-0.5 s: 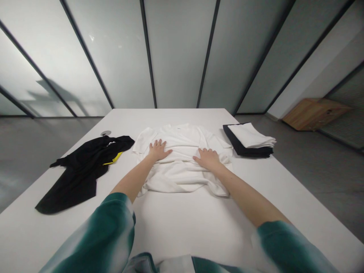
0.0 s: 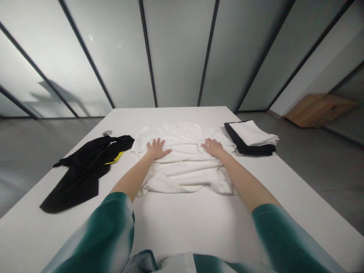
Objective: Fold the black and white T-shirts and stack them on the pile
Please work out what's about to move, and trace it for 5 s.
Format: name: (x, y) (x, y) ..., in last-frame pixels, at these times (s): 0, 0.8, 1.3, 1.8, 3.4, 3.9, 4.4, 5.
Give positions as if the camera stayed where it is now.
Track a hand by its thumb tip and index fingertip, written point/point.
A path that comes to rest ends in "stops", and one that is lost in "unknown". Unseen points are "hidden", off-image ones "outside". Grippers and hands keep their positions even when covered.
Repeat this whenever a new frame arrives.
left hand: (171, 150)/(164, 141) (168, 151)/(162, 141) (169, 151)/(163, 141) (169, 151)/(163, 141) (214, 158)/(213, 150) (190, 131)/(196, 136) (192, 134)/(193, 132) (179, 143)/(176, 137)

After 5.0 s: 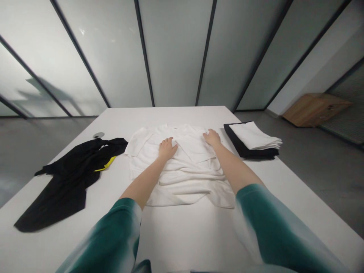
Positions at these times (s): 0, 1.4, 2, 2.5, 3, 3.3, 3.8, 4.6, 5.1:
white T-shirt: (183, 162) (179, 162) (177, 163) (173, 164) (174, 164) (176, 164) (178, 164) stops
left hand: (175, 145)/(173, 138) (164, 152)/(160, 145) (137, 149)/(132, 144) (110, 140)/(115, 137) unknown
right hand: (204, 134)/(208, 131) (192, 155)/(194, 147) stops

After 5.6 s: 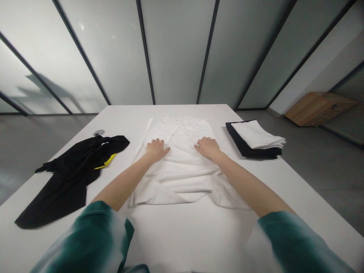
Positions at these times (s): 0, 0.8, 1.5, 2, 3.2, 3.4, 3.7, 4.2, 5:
white T-shirt: (181, 161) (181, 154) (183, 159) (182, 161) (182, 161) (180, 158) (181, 161) (179, 138) (179, 143)
left hand: (169, 148)/(163, 143) (170, 141)/(164, 133) (157, 167)/(156, 153) (155, 163)/(152, 154) (156, 165)/(152, 166) (139, 184)/(135, 178) (124, 187)/(123, 184) (135, 125)/(131, 121) (133, 156)/(136, 153)
right hand: (195, 146)/(197, 144) (189, 141)/(192, 134) (210, 167)/(210, 157) (211, 163)/(213, 154) (192, 196)/(188, 191) (223, 185)/(215, 182) (247, 187)/(245, 189) unknown

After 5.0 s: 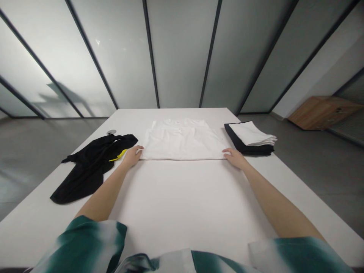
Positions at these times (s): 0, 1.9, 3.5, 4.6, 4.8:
left hand: (141, 152)/(143, 150) (142, 123)/(138, 121) (141, 158)/(136, 153) (142, 159)/(141, 159) (139, 162)/(139, 162)

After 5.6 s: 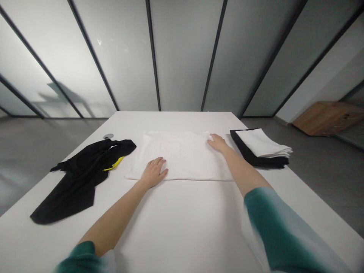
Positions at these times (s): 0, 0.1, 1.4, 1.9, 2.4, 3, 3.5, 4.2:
white T-shirt: (181, 156) (182, 156) (179, 156) (184, 160) (183, 160) (189, 169) (194, 127) (191, 149)
left hand: (166, 169)/(165, 161) (166, 169)/(166, 162) (179, 181)/(177, 171) (173, 138)/(170, 135) (176, 140)/(173, 135) (174, 130)/(174, 125) (164, 96)/(164, 94) (164, 156)/(163, 154)
right hand: (208, 141)/(210, 135) (211, 138)/(215, 133) (217, 150)/(220, 144) (219, 171)/(218, 170) (204, 169)/(205, 169) (229, 157)/(235, 164) (242, 108)/(247, 112) (223, 162)/(221, 159)

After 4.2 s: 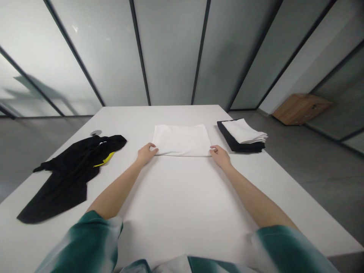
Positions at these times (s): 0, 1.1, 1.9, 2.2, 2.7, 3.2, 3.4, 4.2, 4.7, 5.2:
white T-shirt: (181, 141) (179, 146) (174, 147) (173, 147) (174, 146) (174, 145) (173, 146) (172, 145) (172, 145) (177, 154)
left hand: (155, 149)/(154, 147) (157, 151)/(155, 146) (160, 152)/(151, 143) (164, 155)/(160, 150) (166, 170)/(166, 152) (162, 166)/(162, 167) (161, 170)/(161, 171) (174, 171)/(176, 163) (170, 168)/(173, 163) (154, 155)/(153, 157)
right hand: (211, 150)/(209, 148) (202, 157)/(200, 153) (201, 160)/(200, 153) (198, 160)/(195, 154) (200, 158)/(195, 157) (200, 157)/(196, 157) (199, 162)/(195, 162) (191, 167)/(188, 162) (198, 162)/(190, 158) (202, 154)/(202, 157)

